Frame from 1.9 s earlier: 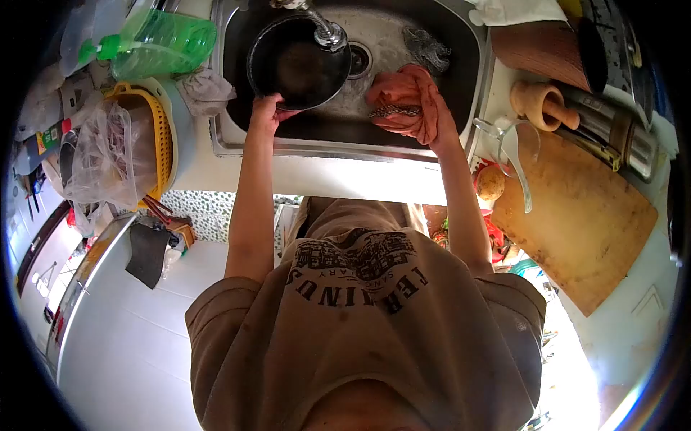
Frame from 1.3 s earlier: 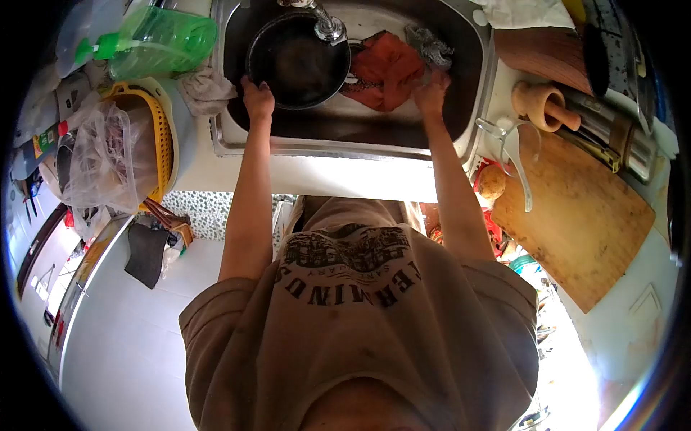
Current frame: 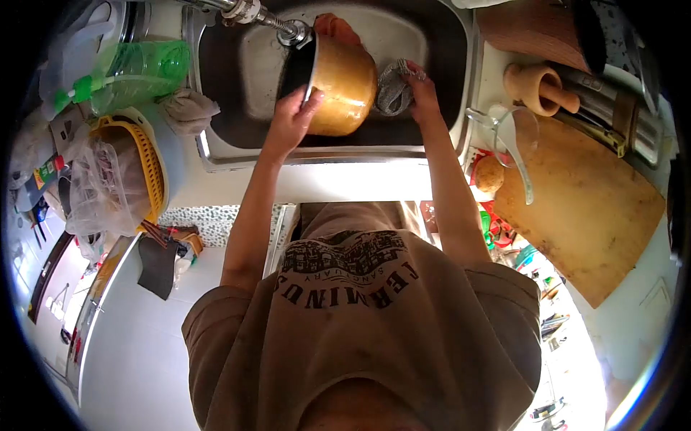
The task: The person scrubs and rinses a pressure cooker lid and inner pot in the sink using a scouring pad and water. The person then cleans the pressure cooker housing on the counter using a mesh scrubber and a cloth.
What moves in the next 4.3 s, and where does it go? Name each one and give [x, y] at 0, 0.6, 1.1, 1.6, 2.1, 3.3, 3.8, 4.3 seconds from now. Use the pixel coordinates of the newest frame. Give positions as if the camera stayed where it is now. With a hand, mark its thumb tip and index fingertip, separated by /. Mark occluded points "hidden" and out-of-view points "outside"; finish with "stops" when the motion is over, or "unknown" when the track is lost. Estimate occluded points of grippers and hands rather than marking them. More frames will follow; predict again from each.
gold inner pot with black interior: [333, 84] [355, 75] [332, 54] [382, 83] [287, 48] [266, 56] stops
gray mesh scrubber: [395, 87] [410, 71] [393, 90] [431, 116] [386, 95] stops
left hand: [321, 98]/[315, 106] [335, 69]/[341, 78] [277, 59]/[292, 54] [344, 80]/[356, 76] [324, 89]/[327, 79] [321, 45]/[322, 41] [304, 38]/[306, 33] [258, 86]/[254, 81]
right hand: [399, 73]/[400, 59] [346, 50]/[349, 34] [411, 66]/[400, 62] [430, 74]/[427, 56] [389, 72]/[392, 52] [288, 54]/[287, 30] [280, 62]/[286, 38] [270, 19]/[263, 29]

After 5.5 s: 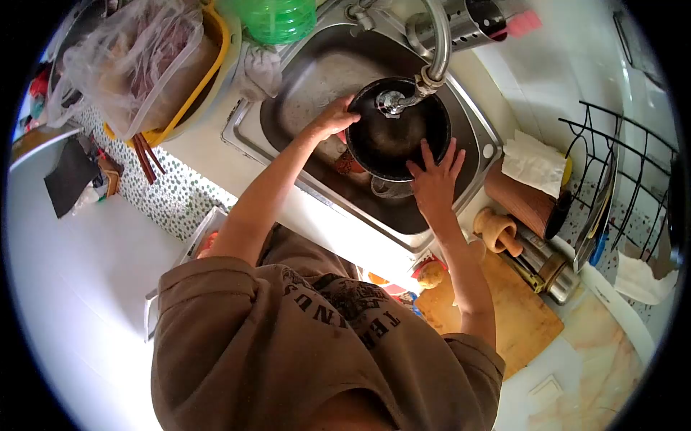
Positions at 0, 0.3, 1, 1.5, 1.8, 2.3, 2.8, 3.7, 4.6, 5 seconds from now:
gold inner pot with black interior: [397, 129] [387, 111] [383, 169] [379, 193] [403, 186] [399, 171] [278, 191] [234, 183] stops
orange cloth: [348, 162] [348, 162] [348, 162] [348, 162] [348, 162] [348, 162] [348, 162] [389, 156] [360, 198] [358, 209]
left hand: [358, 115]/[362, 97] [353, 96]/[351, 74] [404, 51]/[376, 22] [356, 137]/[365, 140] [342, 144]/[360, 139] [311, 180]/[323, 168] [207, 253]/[212, 216] [288, 281]/[288, 268] [429, 202]/[431, 183] [404, 191]/[383, 140]
right hand: [404, 178]/[408, 161] [402, 156]/[401, 152] [385, 199]/[399, 196] [411, 216]/[416, 215] [453, 179]/[437, 166] [448, 194]/[429, 178] [290, 251]/[284, 250] [403, 162]/[406, 153] [344, 197]/[342, 163] [380, 194]/[379, 159]

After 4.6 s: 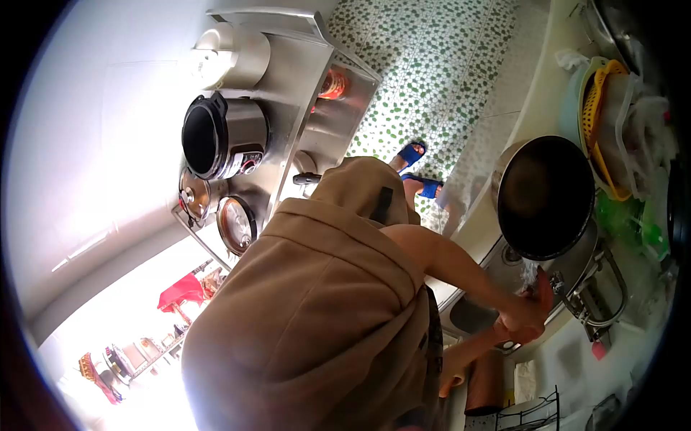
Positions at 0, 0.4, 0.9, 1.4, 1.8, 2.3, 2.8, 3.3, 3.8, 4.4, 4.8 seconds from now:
orange cloth: [537, 302] [542, 311] [521, 326] [515, 338] [502, 320] [471, 318] [453, 270] [495, 366] [512, 410] [536, 391] [485, 378]
left hand: [515, 334]/[525, 331] [535, 323]/[555, 298] [547, 321]/[551, 318] [528, 345]/[529, 335] [525, 330]/[522, 325] [457, 310]/[480, 305] [392, 276]/[422, 254] [500, 388]/[514, 377] outside [508, 411]/[549, 399] [462, 393]/[470, 411]
right hand: [530, 287]/[545, 276] [547, 318]/[556, 306] [546, 331]/[549, 311] [533, 328]/[533, 313] [524, 318]/[521, 308] [497, 325]/[490, 304] [481, 315]/[480, 270] outside/[523, 403] [506, 396]/[522, 400] [497, 413]/[522, 402] [498, 397]/[517, 379]

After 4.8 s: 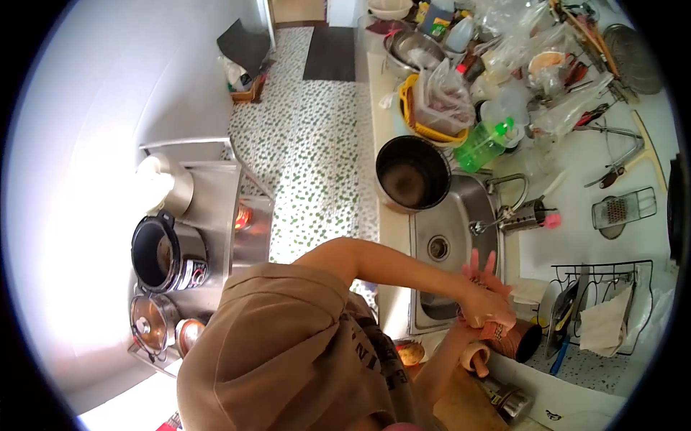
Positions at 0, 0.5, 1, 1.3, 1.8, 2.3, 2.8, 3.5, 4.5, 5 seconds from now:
orange cloth: [488, 302] [527, 296] [521, 253] hidden hidden hidden [335, 240] [208, 240] [219, 189] [216, 215]
left hand: [480, 316]/[502, 317] [519, 313]/[528, 295] [528, 244]/[520, 246] [487, 196]/[479, 194] [475, 196]/[469, 192] [499, 246]/[494, 241] [323, 220]/[330, 222] [167, 225]/[174, 216] [187, 269]/[196, 279] [160, 276]/[164, 284]
right hand: [507, 290]/[506, 271] [529, 296]/[534, 285] [530, 239]/[536, 238] [504, 244]/[509, 243] [489, 233]/[493, 232] [460, 247]/[461, 236] [345, 246]/[350, 227] [231, 196]/[239, 197] [202, 164]/[201, 169] [215, 231]/[202, 227]

